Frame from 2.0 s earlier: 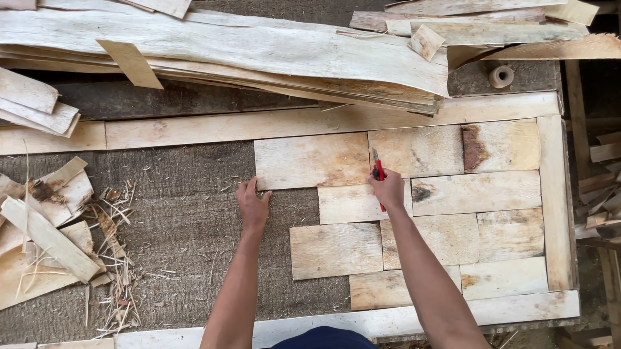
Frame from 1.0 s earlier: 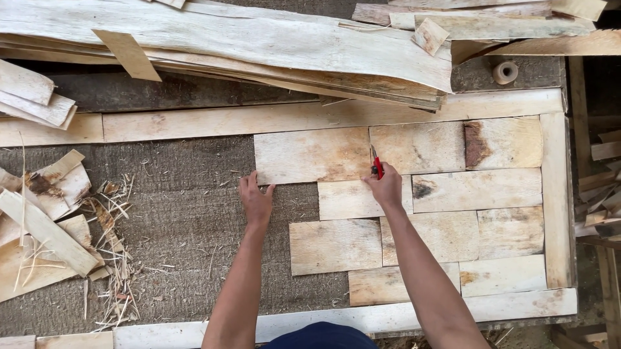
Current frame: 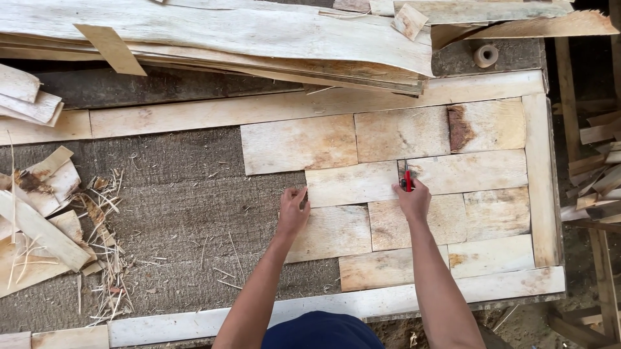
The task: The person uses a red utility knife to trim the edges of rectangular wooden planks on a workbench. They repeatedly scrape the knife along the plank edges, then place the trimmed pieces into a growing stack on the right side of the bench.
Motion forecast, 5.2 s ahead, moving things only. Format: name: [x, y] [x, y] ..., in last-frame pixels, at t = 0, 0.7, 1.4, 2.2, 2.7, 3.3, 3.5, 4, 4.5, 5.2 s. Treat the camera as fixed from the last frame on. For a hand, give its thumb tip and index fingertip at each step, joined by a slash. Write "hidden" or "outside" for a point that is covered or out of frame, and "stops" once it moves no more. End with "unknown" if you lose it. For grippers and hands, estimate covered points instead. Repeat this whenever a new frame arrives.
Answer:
red utility knife: [408, 181] [407, 181] [406, 179] [367, 156] [368, 157] [372, 155] [372, 153] [344, 185] [263, 267] [229, 241]
rectangular wooden plank with orange stain: [299, 144] [299, 144] [299, 144] [299, 144] [299, 144] [300, 138] [299, 135] [273, 223] [217, 255] [192, 243]
left hand: [309, 205]/[307, 189] [309, 206]/[308, 190] [313, 191]/[320, 169] [311, 193]/[320, 169] [310, 193]/[319, 171] [311, 192]/[319, 169] [301, 185]/[311, 164] [257, 214]/[246, 203] [192, 248]/[184, 247] [177, 244]/[158, 224]
right hand: [393, 188]/[401, 181] [392, 188]/[400, 181] [392, 187]/[401, 181] [354, 164]/[355, 167] [357, 166]/[359, 168] [353, 155]/[360, 155] [353, 150]/[360, 149] [317, 182]/[322, 180] [241, 278]/[248, 267] [213, 250]/[222, 248]

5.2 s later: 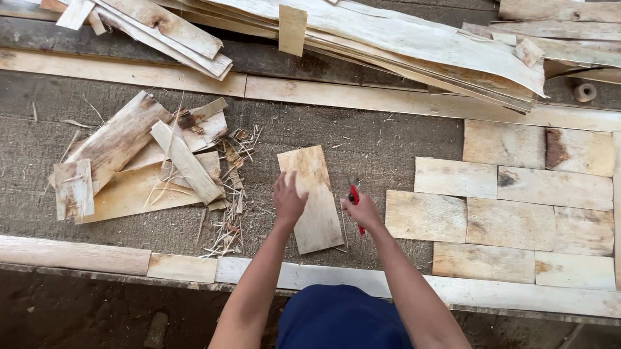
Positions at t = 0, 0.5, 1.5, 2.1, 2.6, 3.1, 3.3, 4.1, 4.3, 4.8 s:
red utility knife: [355, 200] [333, 162] [322, 154] [321, 156] [327, 162] [322, 151] [321, 151] [324, 159] stops
left hand: [307, 195]/[294, 174] [318, 195]/[316, 167] [318, 196]/[316, 169] [318, 196]/[316, 169] [317, 195]/[316, 168] [318, 195]/[317, 168] [319, 196]/[317, 169] [319, 202]/[317, 176] stops
right hand: [340, 205]/[344, 206] [322, 167]/[330, 173] [316, 159]/[326, 161] [313, 161]/[324, 163] [320, 167]/[330, 169] [315, 158]/[323, 160] [312, 158]/[320, 161] [318, 165]/[325, 168] [312, 166]/[321, 169] [314, 172]/[322, 174]

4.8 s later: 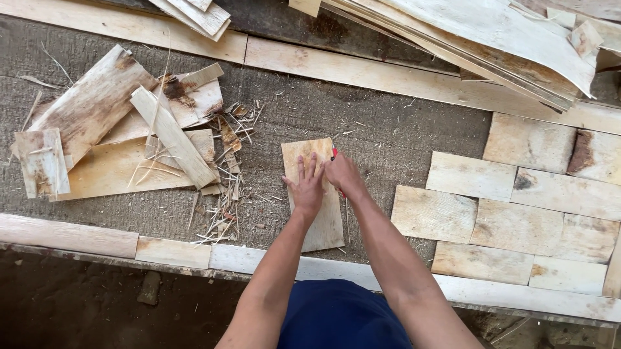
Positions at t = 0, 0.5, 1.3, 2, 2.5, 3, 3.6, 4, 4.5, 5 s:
red utility knife: [334, 156] [335, 161] [341, 186] [337, 154] [335, 153] [337, 161] [340, 173] [343, 195] [342, 163] [335, 153]
right hand: [323, 169]/[331, 168] [327, 169]/[335, 169] [333, 191]/[339, 194] [326, 159]/[333, 167] [325, 161]/[332, 167] [328, 167]/[332, 174] [329, 183]/[334, 187] [334, 200]/[340, 204] [335, 166]/[341, 172] [327, 161]/[331, 167]

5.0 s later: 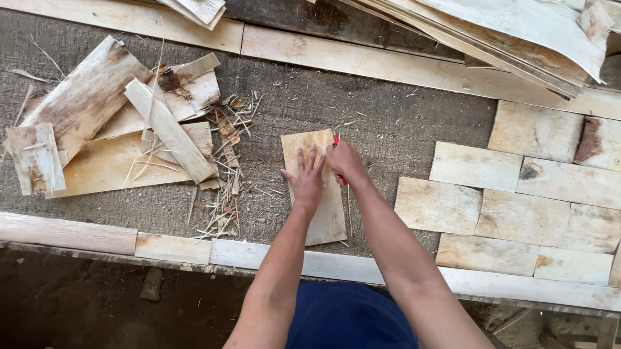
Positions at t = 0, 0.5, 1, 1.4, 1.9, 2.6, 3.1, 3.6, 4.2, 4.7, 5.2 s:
red utility knife: [336, 144] [337, 153] [338, 162] [340, 172] [341, 186] [346, 207] [358, 233] [383, 229] [393, 243] [417, 244] [442, 237]
rectangular wooden plank with orange stain: [314, 187] [315, 186] [314, 188] [314, 187] [315, 188] [313, 188] [316, 192] [309, 189] [369, 202] [397, 198] [415, 207]
left hand: [323, 188]/[325, 158] [319, 185]/[326, 159] [316, 182]/[326, 158] [318, 184]/[326, 156] [321, 187]/[325, 157] [322, 187]/[326, 156] [312, 175]/[300, 145] [294, 152]/[299, 141] [359, 153]/[364, 140] [388, 150]/[392, 136] [405, 157]/[406, 145]
right hand: [327, 152]/[332, 159] [328, 162]/[332, 170] [328, 171]/[335, 176] [333, 179]/[336, 186] [334, 195]/[338, 197] [338, 215]/[346, 216] [347, 234]/[350, 239] [364, 222]/[364, 227] [369, 237]/[374, 238] [394, 242]/[391, 233] [426, 231]/[427, 229]

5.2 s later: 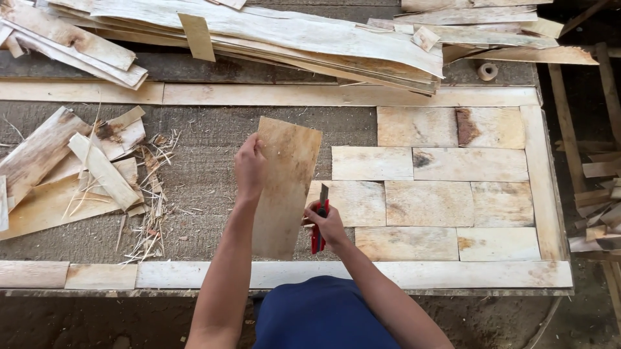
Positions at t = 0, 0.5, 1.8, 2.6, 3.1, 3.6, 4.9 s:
red utility knife: [320, 214] [333, 211] [367, 188] [390, 136] [392, 131] [389, 133] [381, 139]
rectangular wooden plank with orange stain: [284, 188] [261, 184] [291, 185] [329, 123] stops
left hand: [258, 143]/[261, 136] [221, 153]/[223, 146] [295, 159]/[283, 131] [304, 145]/[278, 117] [304, 145]/[282, 119] [297, 145]/[282, 126] [299, 143]/[281, 127]
right hand: [303, 209]/[306, 209] [321, 202]/[326, 203] [350, 188]/[351, 183] [374, 136]/[380, 135] [379, 131]/[379, 129] [378, 136]/[378, 131] [373, 143]/[379, 135]

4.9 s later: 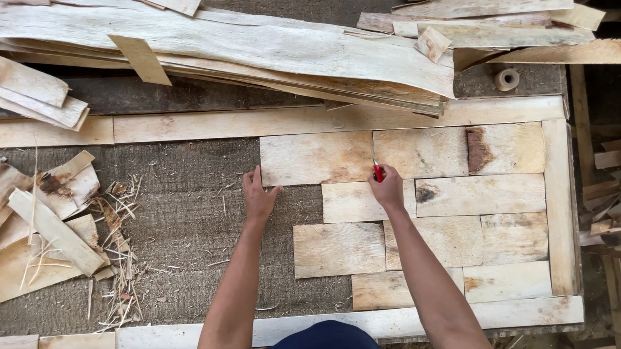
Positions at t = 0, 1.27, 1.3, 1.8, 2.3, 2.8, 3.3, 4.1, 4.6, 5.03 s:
red utility knife: [377, 173] [328, 303] [325, 303] [218, 330] outside outside [35, 339] [58, 346] [52, 348] [62, 338]
narrow pale wood strip: [56, 232] [56, 232] [56, 232] [56, 232] [66, 232] [36, 227] [144, 217] [143, 217] [135, 235] [236, 249]
left hand: [281, 186]/[259, 167] [241, 288]/[242, 290] [238, 289]/[240, 289] [224, 329]/[230, 320] outside outside [44, 342]/[48, 337] outside/[71, 348] outside [71, 344]/[73, 340]
right hand: [368, 178]/[375, 167] [315, 312]/[317, 308] [314, 313]/[315, 308] [211, 336]/[209, 324] [72, 286]/[72, 257] [37, 267]/[41, 265] [127, 261]/[152, 249] [140, 270]/[139, 245] [131, 284]/[133, 260] [224, 295]/[232, 273]

